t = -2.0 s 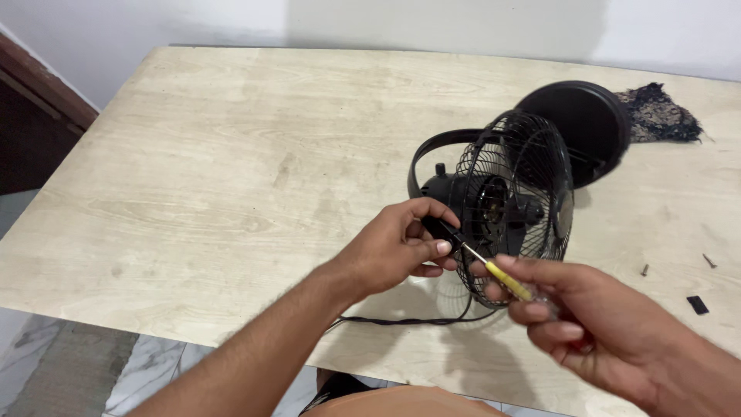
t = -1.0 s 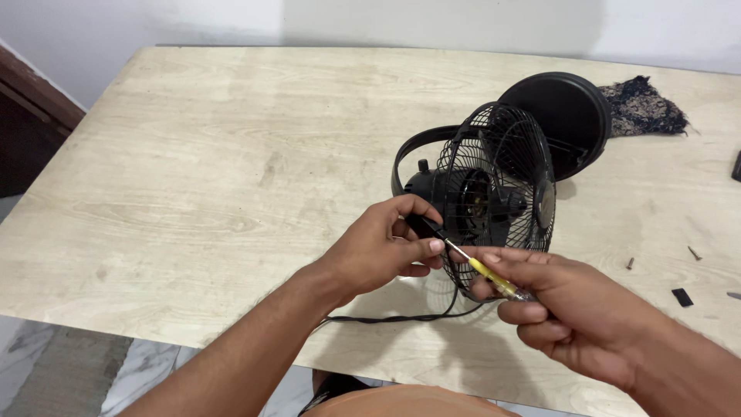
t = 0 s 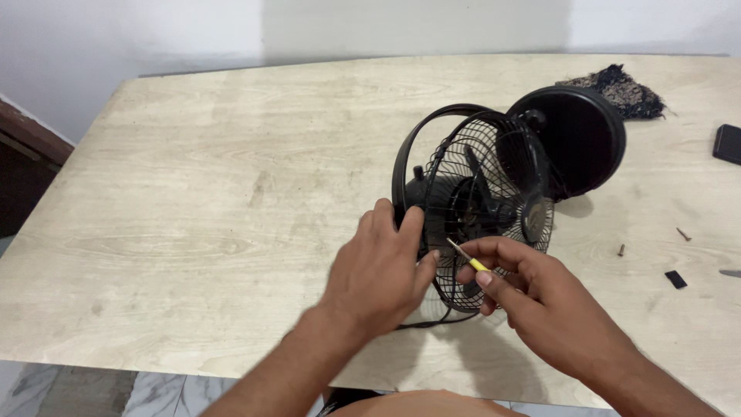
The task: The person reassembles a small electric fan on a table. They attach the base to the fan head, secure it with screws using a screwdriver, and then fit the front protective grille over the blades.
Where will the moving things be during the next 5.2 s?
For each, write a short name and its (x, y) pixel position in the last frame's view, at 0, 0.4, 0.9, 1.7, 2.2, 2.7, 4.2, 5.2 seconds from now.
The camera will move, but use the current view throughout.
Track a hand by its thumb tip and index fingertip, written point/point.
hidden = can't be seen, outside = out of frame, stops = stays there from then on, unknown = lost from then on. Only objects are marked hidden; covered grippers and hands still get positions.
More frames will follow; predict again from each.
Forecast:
small black electric fan: (489, 195) (494, 201) (492, 196) (507, 194) (504, 193) (504, 197) (502, 202) (497, 205)
red and yellow screwdriver: (487, 271) (491, 277) (508, 300) (509, 302) (507, 300) (506, 297) (492, 284) (477, 282)
left hand: (439, 254)/(414, 217) (431, 269)/(413, 228) (445, 269)/(432, 271) (463, 279)/(450, 265) (460, 279)/(454, 265) (461, 282)/(443, 268) (450, 266)/(443, 271) (456, 273)/(445, 278)
right hand: (481, 277)/(466, 254) (483, 280)/(467, 257) (506, 301)/(494, 284) (500, 306)/(489, 290) (500, 308)/(487, 288) (499, 300)/(492, 287) (495, 295)/(476, 274) (477, 283)/(482, 296)

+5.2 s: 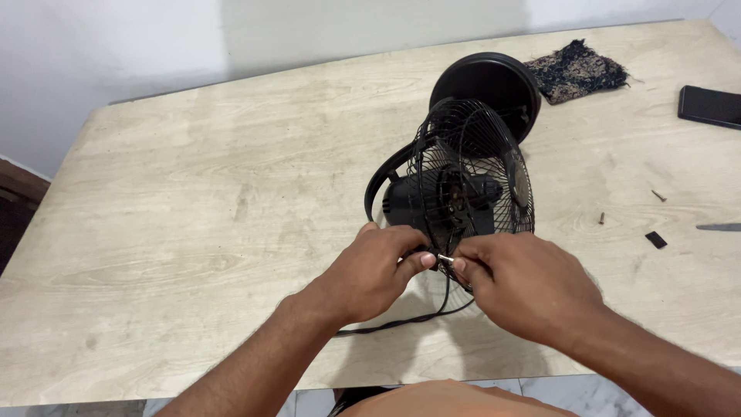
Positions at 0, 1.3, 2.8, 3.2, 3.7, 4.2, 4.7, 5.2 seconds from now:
small black electric fan: (465, 185) (472, 183) (467, 199) (459, 190) (453, 188) (434, 155) (419, 161) (408, 151)
red and yellow screwdriver: (456, 263) (529, 312) (583, 236) (582, 182) (552, 124) (568, 143) (574, 177) (600, 201)
left hand: (433, 256)/(426, 263) (436, 266)/(417, 259) (397, 240)/(412, 269) (409, 232)/(414, 253) (467, 236)/(385, 247) (408, 185)/(372, 192) (349, 156)/(359, 173) (319, 137)/(341, 158)
right hand: (455, 264)/(462, 276) (483, 275)/(484, 305) (536, 214)/(538, 214) (538, 164)/(540, 161) (508, 116)/(526, 98) (507, 106)/(519, 103) (520, 123)/(516, 132) (532, 140)/(534, 154)

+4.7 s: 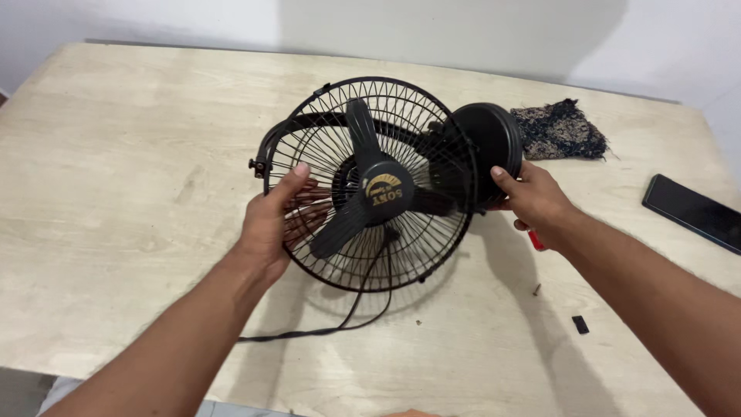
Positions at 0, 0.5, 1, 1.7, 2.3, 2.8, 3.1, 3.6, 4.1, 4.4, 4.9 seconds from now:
small black electric fan: (382, 185) (372, 173) (368, 175) (352, 175) (353, 174) (341, 177) (340, 171) (349, 160) (347, 166) (336, 167) (337, 164)
red and yellow screwdriver: (536, 237) (552, 271) (541, 252) (521, 261) (515, 255) (510, 273) (486, 294) (472, 318) (504, 315) (507, 219) (504, 300)
left hand: (303, 167)/(315, 184) (275, 138)/(301, 164) (266, 142)/(304, 172) (251, 127)/(282, 160) (400, 180)/(350, 125) (425, 226)/(416, 231) (418, 212)/(423, 216) (429, 192)/(435, 201) (423, 211)/(428, 217) (413, 204)/(418, 210) (402, 214)/(405, 220)
right hand: (496, 169)/(491, 176) (501, 192)/(502, 204) (493, 174)/(497, 197) (459, 188)/(475, 198) (454, 178)/(465, 201) (445, 190)/(457, 214) (434, 196)/(444, 225) (435, 208)/(442, 242) (474, 232)/(464, 251) (453, 210)/(476, 238) (491, 284)/(483, 277)

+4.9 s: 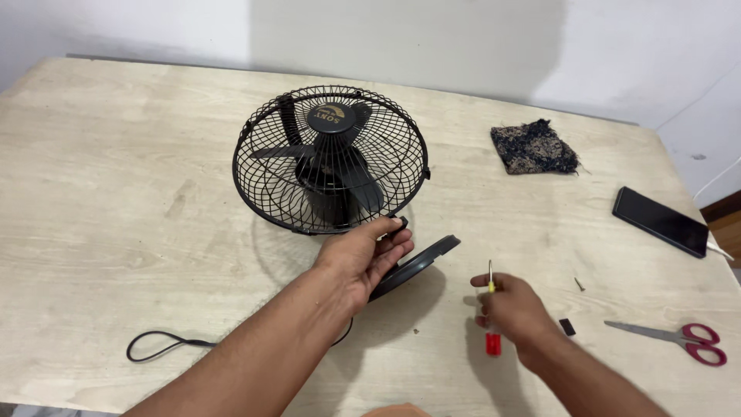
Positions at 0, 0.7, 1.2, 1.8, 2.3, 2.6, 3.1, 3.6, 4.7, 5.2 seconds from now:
small black electric fan: (336, 177) (335, 179) (334, 180) (335, 180) (337, 190) (341, 193) (342, 194) (345, 193) (336, 194) (338, 197)
red and yellow screwdriver: (492, 308) (533, 319) (591, 329) (575, 300) (469, 225) (436, 239) (427, 246) (432, 248) (424, 255) (424, 253)
small black plastic clip: (567, 327) (577, 326) (583, 326) (547, 287) (421, 227) (387, 248) (378, 254) (383, 253) (374, 254) (376, 257)
left hand: (397, 224)/(399, 230) (389, 225)/(391, 231) (385, 225)/(388, 231) (383, 226)/(386, 231) (371, 249)/(376, 254) (363, 256)/(371, 260) (359, 258)/(377, 261) (370, 250)/(379, 260) (361, 251)/(367, 260) (362, 254)/(368, 264)
right hand: (480, 292)/(472, 287) (488, 322)/(501, 327) (549, 326)/(571, 322) (539, 294)/(546, 289) (430, 237)/(425, 225) (401, 255)/(396, 244) (399, 260)/(393, 249) (398, 260)/(395, 248) (383, 253)/(385, 259) (386, 253)/(394, 261)

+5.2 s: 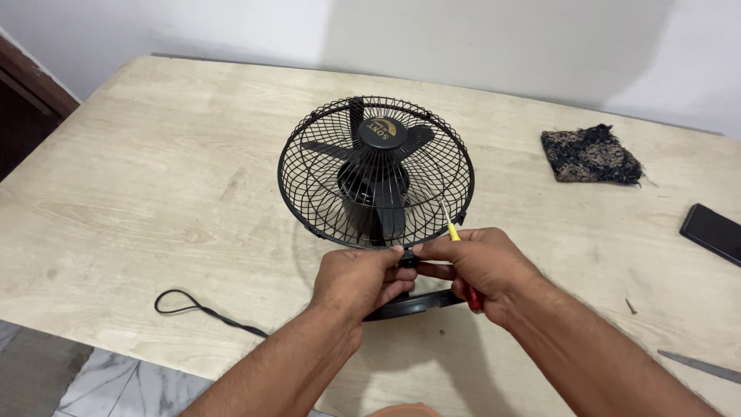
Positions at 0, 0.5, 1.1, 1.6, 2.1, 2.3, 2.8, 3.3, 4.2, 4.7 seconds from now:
red and yellow screwdriver: (461, 255) (460, 252) (456, 248) (496, 261) (600, 315) (590, 312) (568, 288) (479, 233) (456, 239) (448, 240)
small metal screw: hidden hidden hidden hidden (567, 308) (563, 311) (533, 275) (424, 251) (409, 246) (410, 250)
right hand: (421, 251)/(429, 260) (421, 246)/(424, 253) (418, 244)/(423, 250) (464, 247)/(457, 251) (563, 314)/(572, 310) (560, 315)/(568, 310) (533, 281)/(534, 280) (434, 240)/(434, 231) (423, 251)/(418, 233) (422, 251)/(421, 236)

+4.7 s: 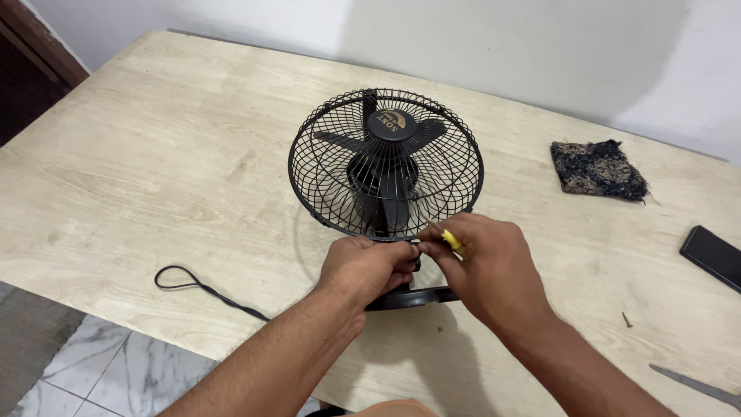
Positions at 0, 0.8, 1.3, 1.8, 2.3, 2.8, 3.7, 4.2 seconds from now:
red and yellow screwdriver: (453, 241) (460, 236) (511, 201) (510, 176) (467, 184) (455, 186) (450, 185) (449, 190)
right hand: (426, 249)/(426, 235) (434, 242)/(444, 237) (501, 207)/(510, 186) (516, 167)/(534, 146) (468, 179)/(492, 127) (452, 184)/(472, 130) (446, 188)/(463, 129) (433, 191)/(456, 135)

